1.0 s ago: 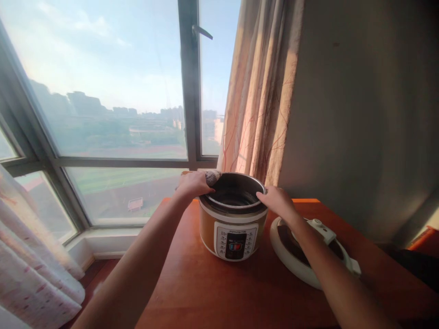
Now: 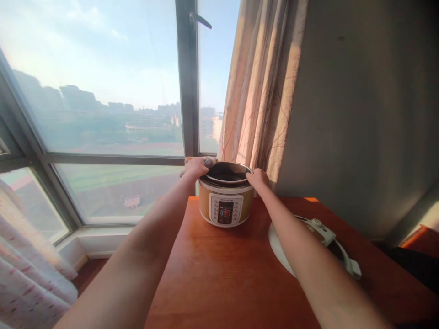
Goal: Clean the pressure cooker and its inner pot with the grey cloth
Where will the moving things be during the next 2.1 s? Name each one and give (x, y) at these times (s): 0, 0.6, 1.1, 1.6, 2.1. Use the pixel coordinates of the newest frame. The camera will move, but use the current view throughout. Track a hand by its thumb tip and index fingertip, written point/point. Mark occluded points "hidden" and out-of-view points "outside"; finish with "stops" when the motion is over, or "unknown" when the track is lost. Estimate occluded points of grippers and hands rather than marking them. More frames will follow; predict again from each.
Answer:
dark-lined inner pot: (227, 174) (228, 173) (230, 152) (217, 215) (218, 265)
grey cloth: (207, 163) (206, 161) (187, 173) (142, 199) (158, 245)
right hand: (249, 175)/(251, 177) (249, 176)/(249, 178) (262, 146)/(262, 141) (266, 202)/(267, 182) (262, 254)/(263, 234)

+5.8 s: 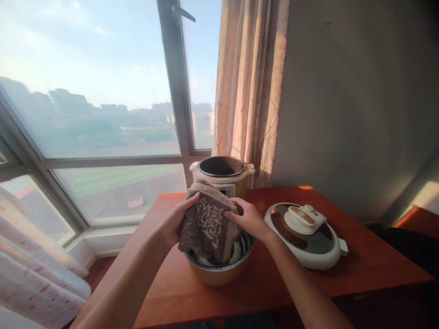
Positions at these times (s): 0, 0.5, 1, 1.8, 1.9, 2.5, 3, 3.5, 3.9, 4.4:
dark-lined inner pot: (219, 265) (219, 265) (219, 265) (219, 265) (219, 265) (219, 265) (216, 237) (217, 237) (218, 239) (219, 243)
grey cloth: (209, 226) (209, 228) (215, 239) (230, 231) (232, 238) (243, 264) (227, 265) (225, 265) (234, 266) (237, 269)
left hand: (202, 195)/(205, 198) (206, 220)/(216, 210) (217, 225)/(222, 223) (205, 241)/(219, 229) (207, 250)/(224, 235) (224, 303)/(245, 289) (193, 241)/(182, 222) (195, 241)/(193, 223) (194, 237)/(195, 220) (192, 235)/(197, 220)
right hand: (225, 212)/(226, 202) (232, 210)/(229, 200) (225, 231)/(215, 212) (255, 220)/(241, 218) (259, 225)/(244, 221) (274, 274)/(257, 259) (219, 291)/(227, 265) (214, 285)/(229, 268) (228, 288)/(236, 262) (234, 293)/(238, 263)

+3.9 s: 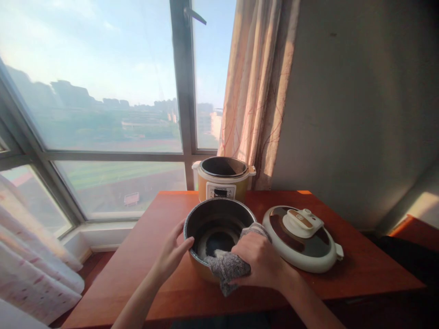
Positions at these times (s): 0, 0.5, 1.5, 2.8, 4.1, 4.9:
left hand: (195, 235)/(196, 218) (193, 233)/(198, 218) (205, 242)/(195, 224) (199, 236)/(204, 216) (200, 244)/(195, 219) (192, 228)/(186, 218)
right hand: (227, 285)/(235, 261) (232, 291)/(237, 262) (220, 280)/(226, 261) (232, 285)/(238, 264) (217, 289)/(229, 269) (227, 287)/(236, 271)

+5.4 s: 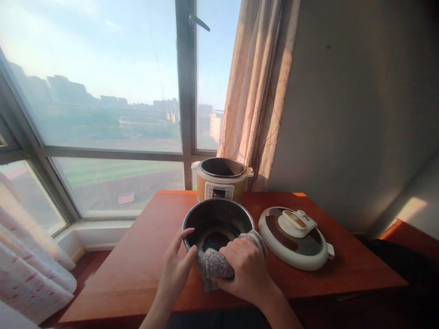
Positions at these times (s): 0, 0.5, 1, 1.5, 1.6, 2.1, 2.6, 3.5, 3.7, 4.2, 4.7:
grey cloth: (222, 262) (225, 266) (226, 266) (224, 266) (224, 268) (226, 270) (226, 270) (223, 264) (221, 263) (226, 262) (226, 262)
left hand: (194, 246)/(193, 231) (188, 231)/(197, 219) (191, 229)/(192, 218) (196, 251)/(201, 233) (194, 249)/(201, 233) (188, 233)/(200, 220) (189, 233)/(188, 220) (193, 248)/(198, 257) (190, 239)/(194, 251) (187, 226)/(189, 240) (204, 260)/(211, 258)
right hand: (211, 279)/(222, 264) (221, 284)/(226, 262) (222, 279)/(227, 263) (219, 282)/(226, 266) (215, 282)/(225, 265) (220, 287)/(226, 264) (219, 284)/(227, 265) (213, 278)/(224, 263) (211, 277)/(222, 261) (221, 279)/(226, 258) (219, 276)/(227, 259)

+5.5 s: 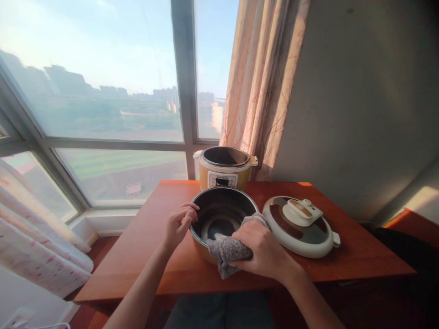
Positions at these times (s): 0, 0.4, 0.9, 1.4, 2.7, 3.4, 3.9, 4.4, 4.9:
left hand: (193, 211)/(194, 226) (195, 219)/(201, 223) (205, 258)/(216, 243) (196, 236)/(204, 240) (201, 238)/(208, 244) (189, 216)/(194, 223) (194, 244)/(205, 235) (200, 245)/(210, 243) (190, 227)/(198, 227)
right hand: (230, 265)/(233, 245) (230, 261)/(233, 245) (229, 261)/(234, 245) (231, 264)/(235, 244) (220, 267)/(234, 250) (224, 265)/(232, 246) (223, 262)/(233, 248) (216, 262)/(231, 249) (231, 264)/(238, 245)

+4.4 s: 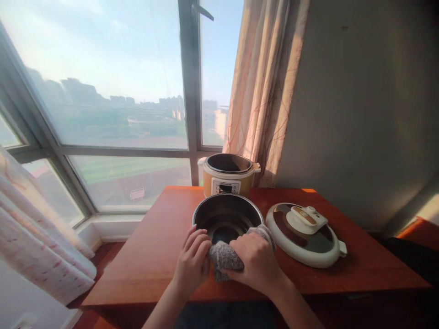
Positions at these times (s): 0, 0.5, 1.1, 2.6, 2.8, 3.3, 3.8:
grey cloth: (230, 256) (240, 255) (236, 256) (237, 257) (236, 255) (232, 256) (233, 259)
left hand: (204, 251)/(214, 249) (194, 233)/(202, 233) (193, 230)/(203, 227) (191, 221)/(196, 229) (190, 224)/(199, 227) (209, 259)/(220, 249) (198, 249)/(205, 250)
right hand: (219, 268)/(235, 256) (235, 271)/(241, 252) (230, 268)/(239, 254) (232, 272)/(238, 251) (232, 270)/(238, 251) (226, 271)/(236, 255) (226, 278)/(237, 258)

